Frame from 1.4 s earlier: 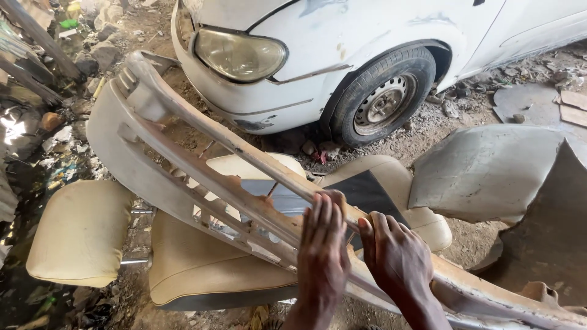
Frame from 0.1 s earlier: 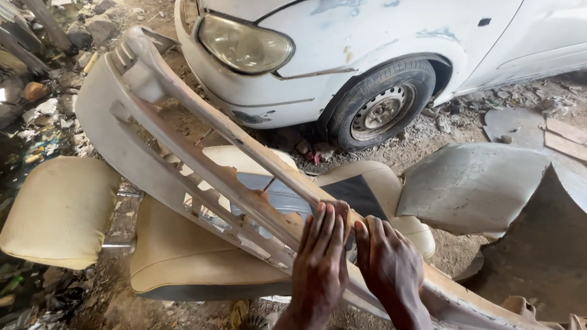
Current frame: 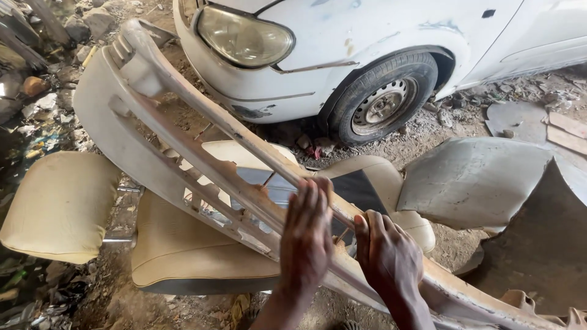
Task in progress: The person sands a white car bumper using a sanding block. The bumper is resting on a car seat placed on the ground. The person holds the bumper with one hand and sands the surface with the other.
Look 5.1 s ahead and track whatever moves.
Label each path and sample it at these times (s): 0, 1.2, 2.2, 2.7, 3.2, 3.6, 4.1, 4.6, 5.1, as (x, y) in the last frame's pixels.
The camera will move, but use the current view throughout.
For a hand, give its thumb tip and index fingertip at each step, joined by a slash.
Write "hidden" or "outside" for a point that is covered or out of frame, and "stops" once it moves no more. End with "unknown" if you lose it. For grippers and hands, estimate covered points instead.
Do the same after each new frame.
reddish-brown sanding block: (320, 188) (305, 183) (306, 183) (320, 189) (338, 202) (336, 198) (330, 192) (321, 185) (325, 189)
left hand: (326, 214)/(320, 187) (315, 210)/(306, 185) (318, 209)/(307, 186) (330, 218)/(324, 192) (342, 222)/(342, 203) (333, 224)/(339, 199) (330, 213)/(334, 193) (317, 209)/(321, 187) (327, 215)/(327, 191)

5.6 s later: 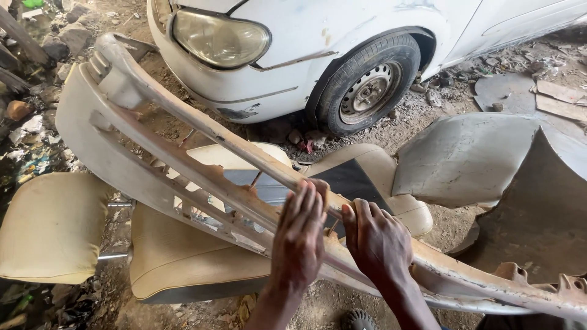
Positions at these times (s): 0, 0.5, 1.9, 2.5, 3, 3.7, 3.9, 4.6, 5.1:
reddish-brown sanding block: (317, 190) (318, 196) (319, 188) (296, 177) (314, 189) (254, 160) (245, 164) (276, 169) (288, 175)
left hand: (320, 217)/(320, 195) (318, 224)/(321, 198) (317, 215)/(319, 193) (300, 204)/(296, 179) (319, 220)/(315, 192) (241, 167)/(263, 169) (243, 178)/(251, 162) (283, 195)/(279, 169) (296, 201)/(289, 177)

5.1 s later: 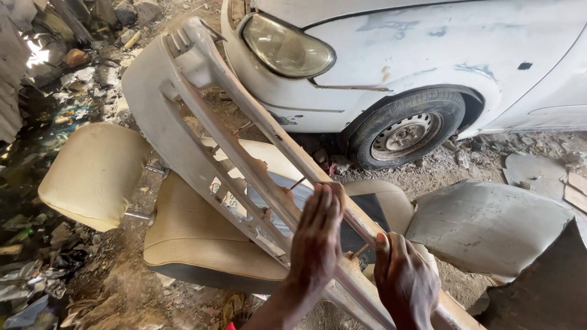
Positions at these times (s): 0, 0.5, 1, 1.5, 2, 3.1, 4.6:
reddish-brown sanding block: (334, 192) (329, 188) (314, 176) (314, 169) (315, 167) (337, 189) (314, 169)
left hand: (333, 220)/(336, 195) (328, 211)/(332, 187) (317, 199)/(319, 180) (315, 196)/(314, 169) (318, 190)/(318, 167) (339, 214)/(339, 190) (313, 186)/(324, 163)

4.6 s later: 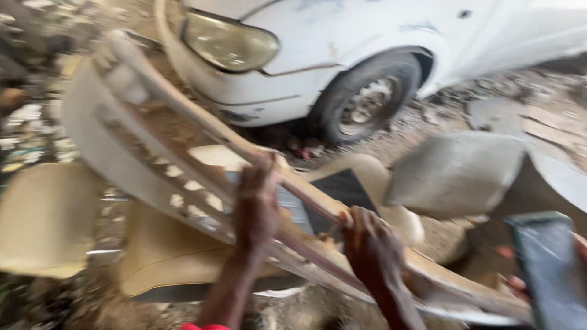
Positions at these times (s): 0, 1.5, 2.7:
reddish-brown sanding block: (266, 161) (289, 172) (254, 151)
white detached car bumper: (257, 204) (252, 209) (240, 199)
left hand: (268, 179)/(274, 153) (297, 194)/(290, 170) (264, 171)/(253, 148)

